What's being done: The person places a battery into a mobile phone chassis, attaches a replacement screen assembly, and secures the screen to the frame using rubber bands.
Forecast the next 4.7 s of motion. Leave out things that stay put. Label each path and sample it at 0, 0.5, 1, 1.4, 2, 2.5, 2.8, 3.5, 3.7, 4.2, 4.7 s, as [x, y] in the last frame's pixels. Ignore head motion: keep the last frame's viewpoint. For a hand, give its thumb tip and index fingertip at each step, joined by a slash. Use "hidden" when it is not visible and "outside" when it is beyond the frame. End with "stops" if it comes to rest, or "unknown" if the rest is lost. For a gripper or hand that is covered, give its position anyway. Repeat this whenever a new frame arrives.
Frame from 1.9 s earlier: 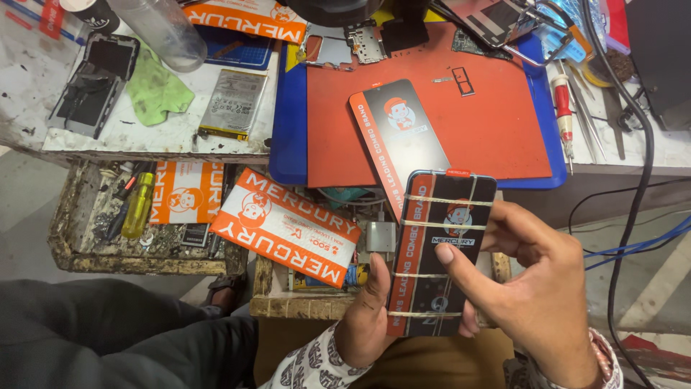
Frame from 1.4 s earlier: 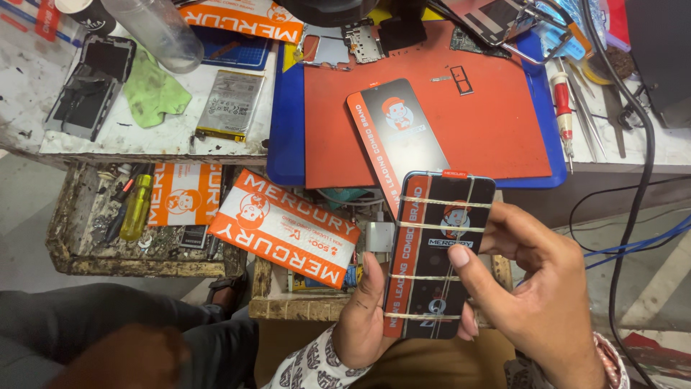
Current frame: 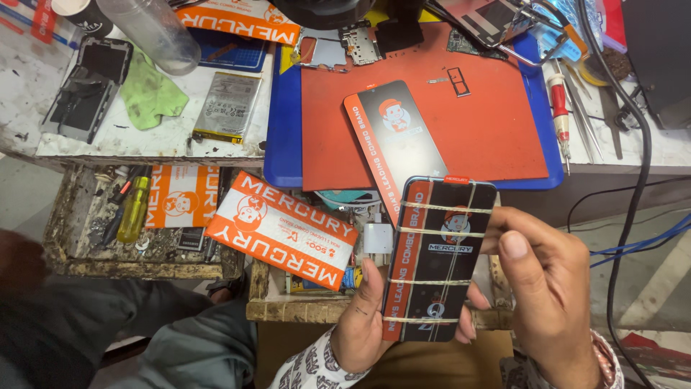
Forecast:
left hand: [360, 256]/[465, 258] [361, 259]/[452, 254] [365, 263]/[462, 258] [355, 256]/[464, 257] [370, 295]/[418, 283] [196, 301]/[213, 289] [194, 310]/[207, 299] [197, 307]/[209, 296] [200, 303]/[213, 290] [204, 301]/[217, 286] [205, 299]/[218, 282]
right hand: [505, 235]/[466, 223] [442, 256]/[457, 223] [461, 233]/[474, 237] [489, 233]/[466, 222] [429, 318]/[436, 263] [448, 303]/[450, 243] [480, 308]/[470, 241] [445, 300]/[444, 244] [450, 297]/[444, 240] [445, 328]/[436, 267] [463, 301]/[454, 242]

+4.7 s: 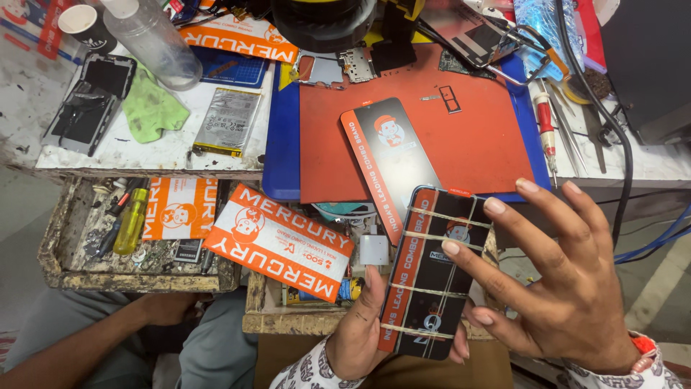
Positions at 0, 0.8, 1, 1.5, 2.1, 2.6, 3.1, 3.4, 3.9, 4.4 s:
phone with Mercury screen and rubber bands: [433, 273] hidden hidden hidden [426, 270] [426, 270] [420, 266] stops
right hand: [463, 312]/[452, 255] [490, 286]/[462, 242] [494, 287]/[462, 238] [484, 328]/[458, 273] [463, 346]/[460, 298] [451, 338]/[446, 301] [459, 333]/[458, 282] [465, 334]/[466, 281] [468, 332]/[472, 279] [477, 333]/[480, 301]

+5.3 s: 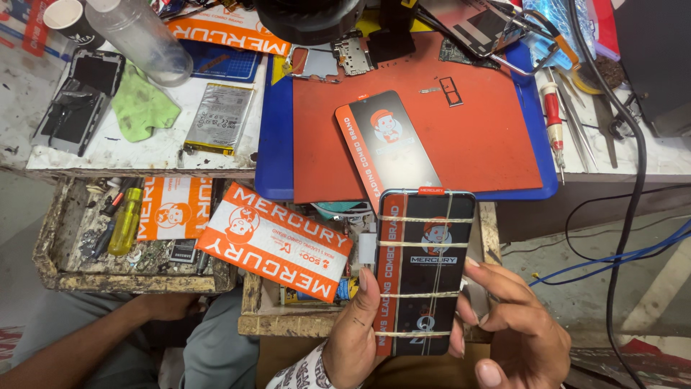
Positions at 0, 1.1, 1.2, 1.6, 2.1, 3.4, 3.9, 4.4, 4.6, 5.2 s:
phone with Mercury screen and rubber bands: [424, 273] [425, 273] [425, 273] [425, 273] [426, 271] [432, 257] stops
left hand: [207, 309]/[204, 301] [205, 310]/[204, 301] [205, 310]/[206, 301] [206, 310]/[210, 300] [207, 309]/[213, 302] [204, 311]/[219, 294] [203, 312]/[214, 300] [203, 311]/[218, 296] stops
right hand: [484, 348]/[486, 322] [479, 347]/[482, 321] [479, 347]/[481, 321] [482, 348]/[482, 321] [483, 346]/[483, 322] [400, 357]/[413, 294] [391, 365]/[412, 299] [395, 370]/[411, 306] [394, 372]/[410, 308] [408, 358]/[442, 338]

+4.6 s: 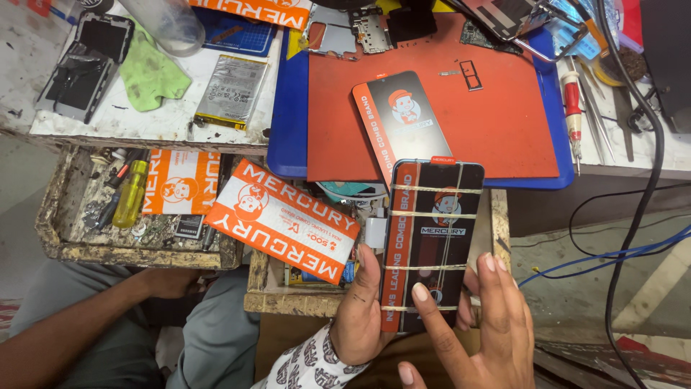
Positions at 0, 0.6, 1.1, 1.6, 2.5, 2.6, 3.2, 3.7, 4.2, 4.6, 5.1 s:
right hand: [400, 352]/[419, 290] [412, 340]/[449, 320] [423, 354]/[426, 331] [405, 335]/[429, 270] [420, 339]/[423, 329] [421, 351]/[425, 338] [408, 334]/[435, 264] [431, 325]/[413, 306] [418, 348]/[431, 336] [416, 341]/[446, 272] [400, 366]/[425, 305]

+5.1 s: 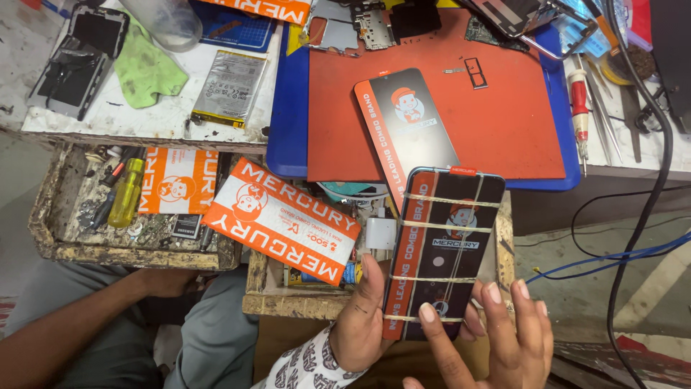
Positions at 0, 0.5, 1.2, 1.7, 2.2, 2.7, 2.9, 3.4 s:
right hand: [402, 371]/[427, 309] [417, 340]/[443, 272] [418, 347]/[448, 280] [400, 358]/[424, 296] [400, 362]/[424, 302] [400, 364]/[419, 304] stops

